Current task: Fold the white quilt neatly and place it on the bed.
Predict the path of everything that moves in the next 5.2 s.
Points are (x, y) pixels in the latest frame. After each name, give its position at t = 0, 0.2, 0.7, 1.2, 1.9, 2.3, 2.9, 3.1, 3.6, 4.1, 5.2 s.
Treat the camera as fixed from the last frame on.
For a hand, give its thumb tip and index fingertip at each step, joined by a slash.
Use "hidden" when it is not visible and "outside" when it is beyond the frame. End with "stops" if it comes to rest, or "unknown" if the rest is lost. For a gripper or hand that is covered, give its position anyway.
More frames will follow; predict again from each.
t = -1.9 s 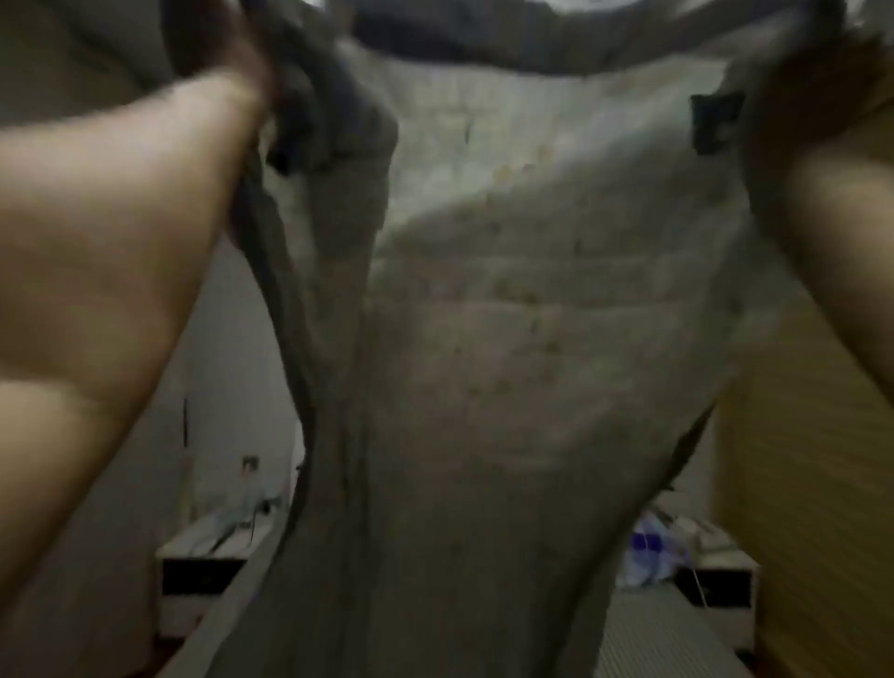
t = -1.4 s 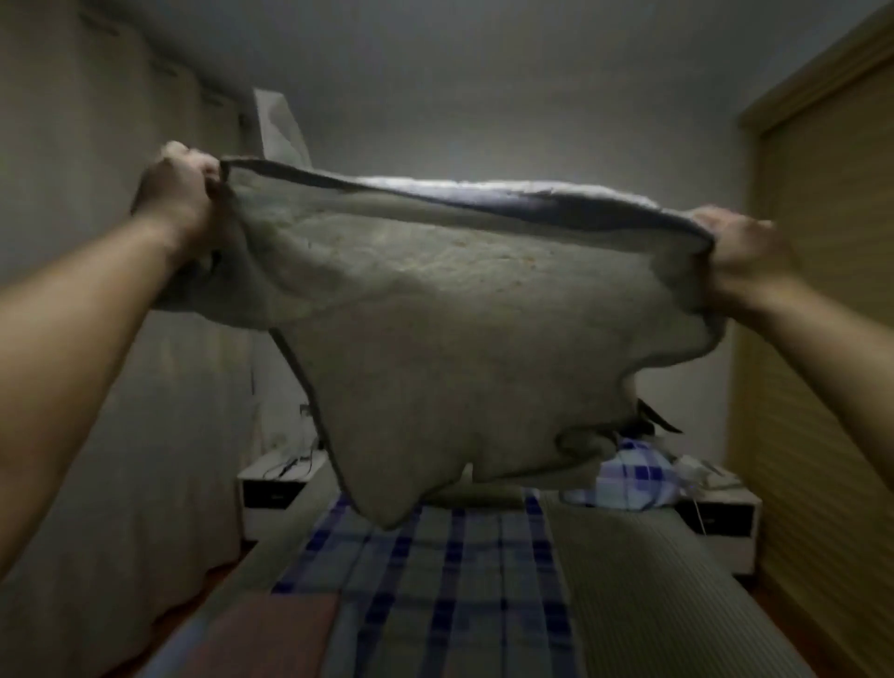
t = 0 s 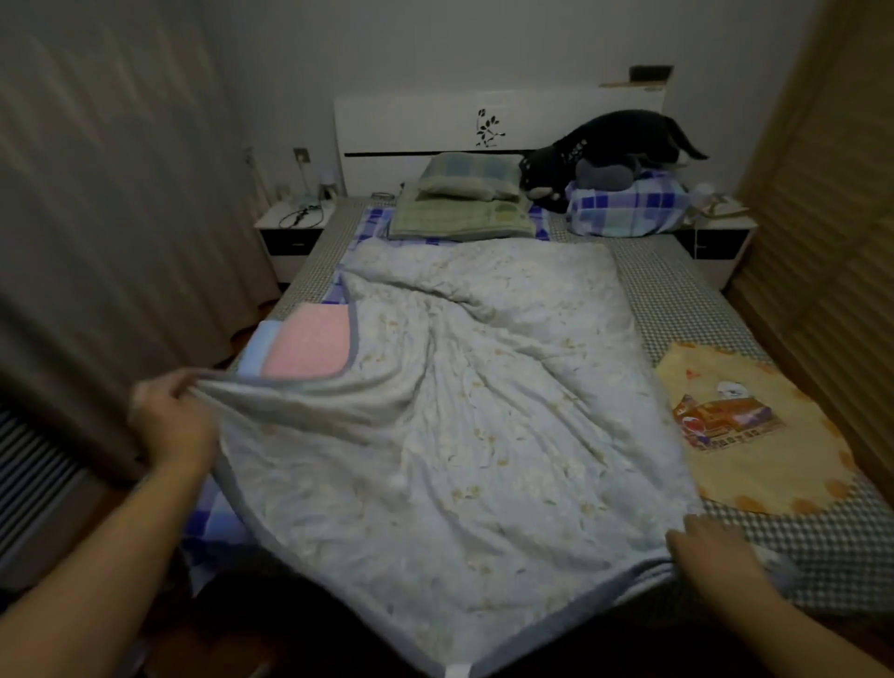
white floral quilt with grey trim: (482, 426) (465, 423) (481, 431) (498, 434) (471, 380) (486, 419) (452, 420) (406, 430) (320, 417) (311, 412) (342, 431)
left hand: (189, 398)/(202, 375) (192, 459)/(192, 411) (264, 576)/(276, 549) (379, 582)/(388, 568) (441, 586)/(444, 558) (444, 585)/(451, 578) (344, 575)/(348, 580) (282, 575)/(285, 580) (306, 618)/(321, 596) (279, 596)/(308, 604) (402, 341)/(410, 341)
right hand: (677, 549)/(673, 540) (639, 586)/(638, 588) (642, 656)/outside (718, 669)/(737, 643) (472, 526)/(456, 533) (669, 545)/(667, 543) (513, 596)/(545, 563) (505, 578)/(500, 569) (294, 621)/(283, 585) (286, 613)/(305, 556) (380, 412)/(431, 359)

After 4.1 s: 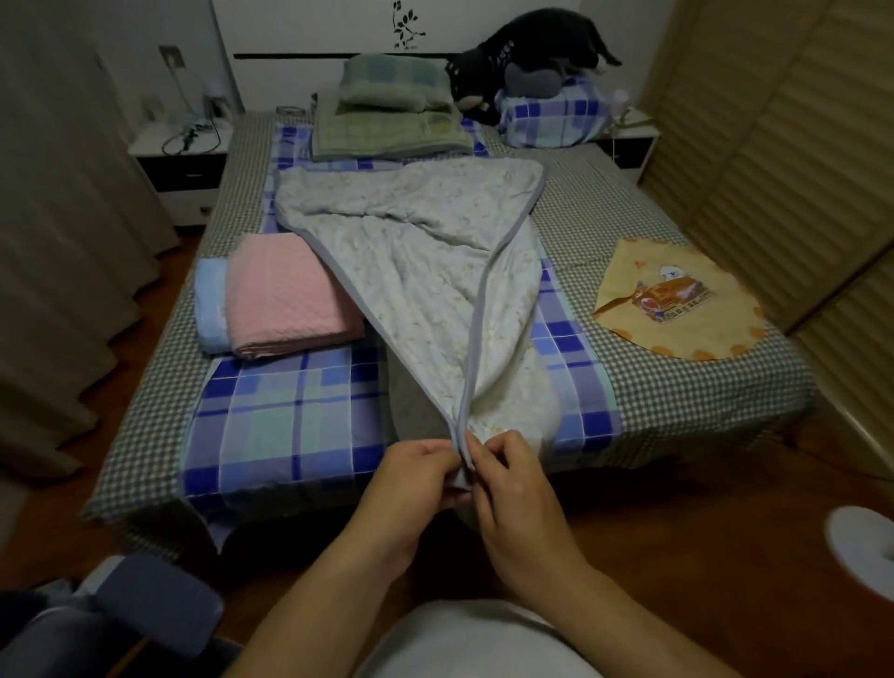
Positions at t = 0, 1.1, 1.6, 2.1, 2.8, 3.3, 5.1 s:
white floral quilt with grey trim: (440, 287) (521, 281) (533, 236) (582, 264) (694, 236) (820, 176) (664, 203)
left hand: (458, 460)/(490, 459) (585, 175)/(585, 177) outside outside (768, 210)/(742, 204) (787, 151)/(763, 168) (514, 175)/(517, 178)
right hand: (473, 470)/(461, 426) (580, 246)/(622, 188) (535, 391)/(553, 383) (716, 452)/(715, 430) (844, 163)/(823, 166) outside outside

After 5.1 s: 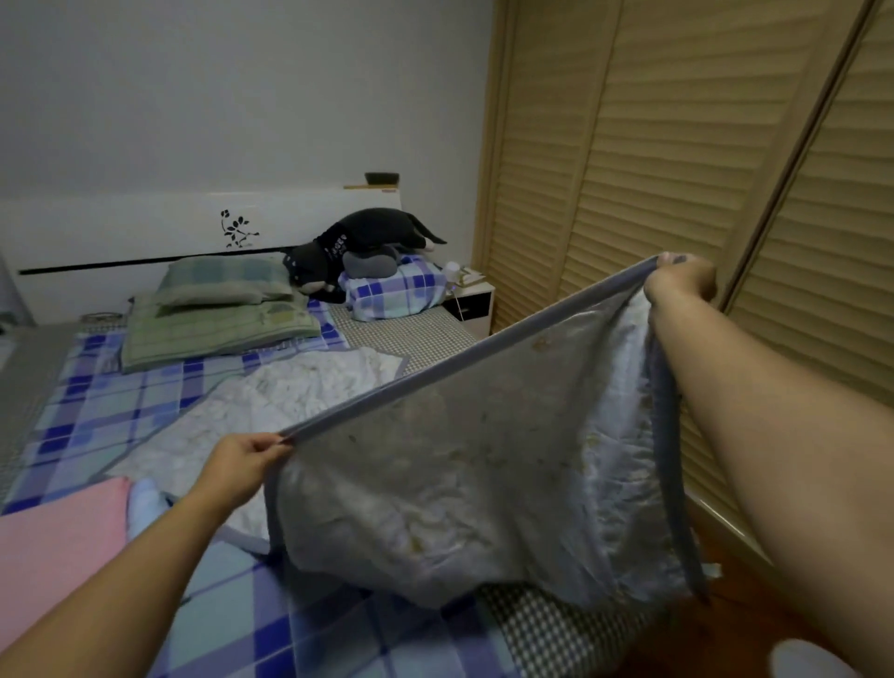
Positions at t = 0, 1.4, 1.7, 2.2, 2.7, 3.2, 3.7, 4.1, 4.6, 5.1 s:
white floral quilt with grey trim: (468, 468) (539, 461) (542, 457) (493, 437) (496, 446) (511, 466) (545, 471) (527, 480) (504, 489) (487, 566)
left hand: (289, 452)/(295, 454) (411, 455)/(419, 399) (467, 517)/(465, 504) (458, 434)/(453, 433) (401, 450)/(400, 449) (480, 458)/(457, 465) (427, 483)/(425, 504) (382, 488)/(394, 443) (371, 463)/(369, 469) (445, 425)/(441, 427)
right hand: (678, 262)/(662, 269) (664, 185)/(659, 177) (605, 181)/(596, 177) (604, 186)/(590, 182) (555, 226)/(542, 220) (541, 212)/(527, 214) (625, 227)/(614, 222) (598, 253)/(587, 242) (594, 265)/(572, 255) (457, 465)/(455, 458)

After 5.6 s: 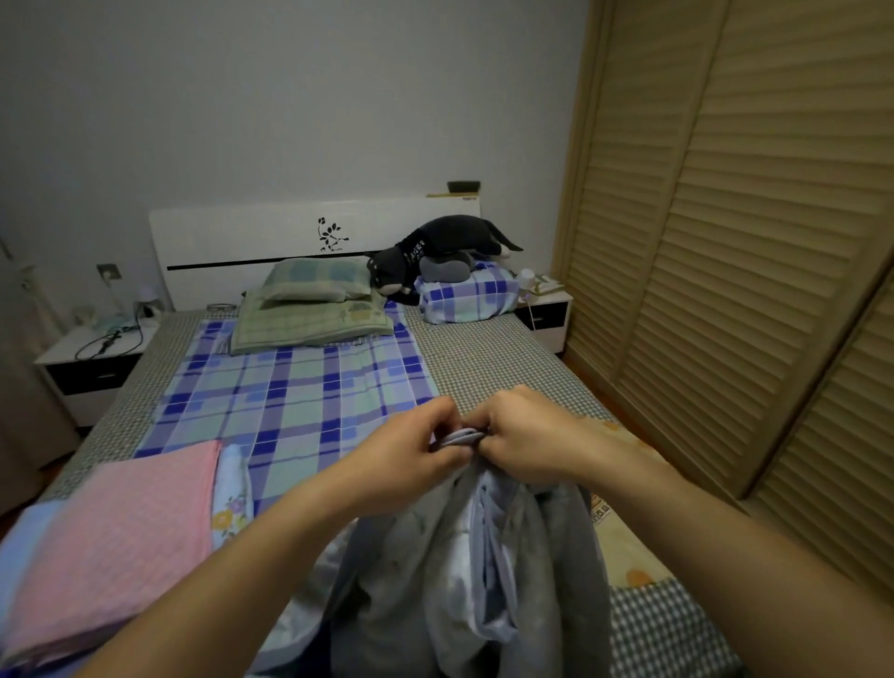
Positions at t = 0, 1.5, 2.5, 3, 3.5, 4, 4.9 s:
white floral quilt with grey trim: (468, 566) (543, 416) (450, 395) (519, 485) (521, 517) (539, 479) (543, 481)
left hand: (475, 447)/(457, 440) (536, 324)/(536, 308) (228, 396)/(242, 345) (307, 633)/(288, 577) (491, 434)/(450, 385) (436, 383)/(450, 358) (477, 396)/(473, 411)
right hand: (479, 444)/(458, 445) (598, 169)/(569, 152) (620, 166)/(610, 151) (535, 274)/(528, 277) (495, 299)/(491, 302) (567, 237)/(545, 244) (543, 233)/(525, 241)

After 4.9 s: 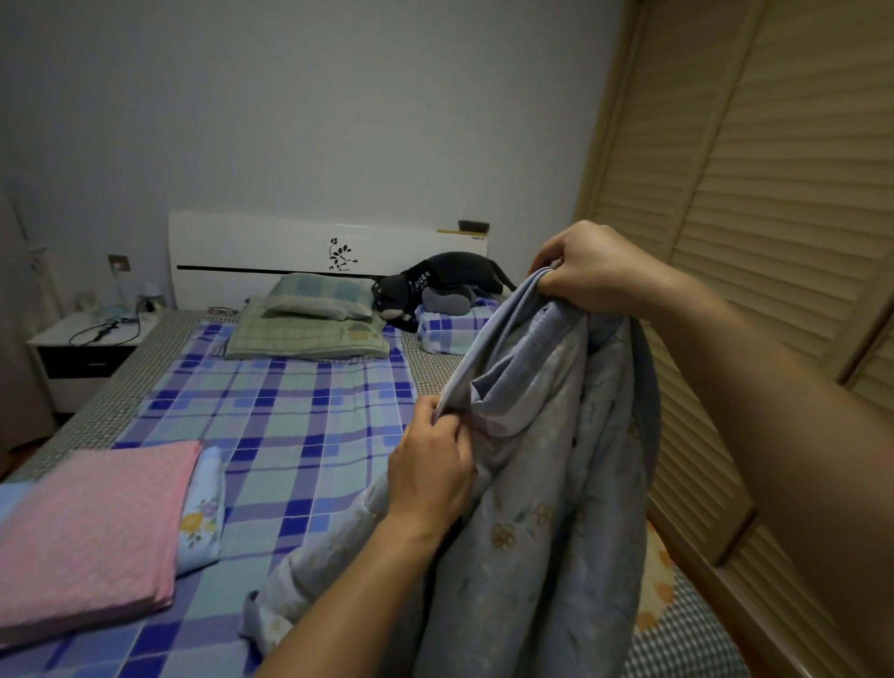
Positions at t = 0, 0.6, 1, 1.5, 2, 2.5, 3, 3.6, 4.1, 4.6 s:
white floral quilt with grey trim: (517, 503) (514, 479) (521, 477) (509, 480) (515, 467) (401, 528) (372, 282) (285, 504) (293, 542) (310, 513)
left hand: (464, 417)/(459, 432) (467, 465)/(449, 485) (493, 473)/(486, 464) (475, 447)/(467, 459) (428, 454)/(415, 443) (234, 481)/(259, 472) (84, 120)/(92, 115) (59, 635)/(86, 603) (121, 649)/(134, 626) (150, 596)/(168, 575)
right hand: (539, 277)/(523, 282) (546, 249)/(530, 248) (544, 234)/(534, 235) (553, 237)/(545, 243) (563, 227)/(555, 219) (531, 459)/(524, 466) (531, 162)/(518, 143) (484, 585)/(456, 559) (390, 592)/(378, 563) (286, 582)/(271, 575)

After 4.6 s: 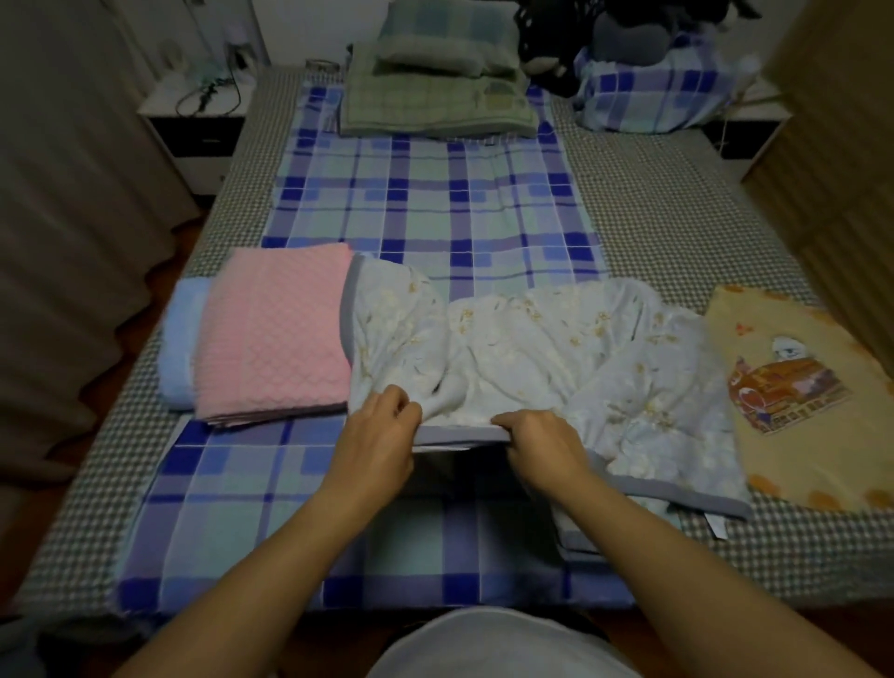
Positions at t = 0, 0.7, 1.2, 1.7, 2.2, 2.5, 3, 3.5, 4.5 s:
white floral quilt with grey trim: (545, 377) (515, 386) (497, 391) (487, 397) (481, 398) (483, 394) (485, 401) (489, 410) (487, 423)
left hand: (388, 453)/(403, 436) (490, 452)/(498, 430) (441, 525)/(434, 486) (488, 495)/(480, 450) (469, 468)/(471, 463) (491, 477)/(482, 463) (491, 484)/(493, 480) (515, 506)/(494, 474) (267, 532)/(261, 516)
right hand: (518, 445)/(495, 432) (516, 434)/(512, 436) (531, 415)/(525, 415) (531, 436)/(524, 433) (543, 425)/(538, 415) (536, 426)/(530, 419) (559, 411)/(552, 403) (574, 391)/(565, 385) (611, 526)/(605, 520)

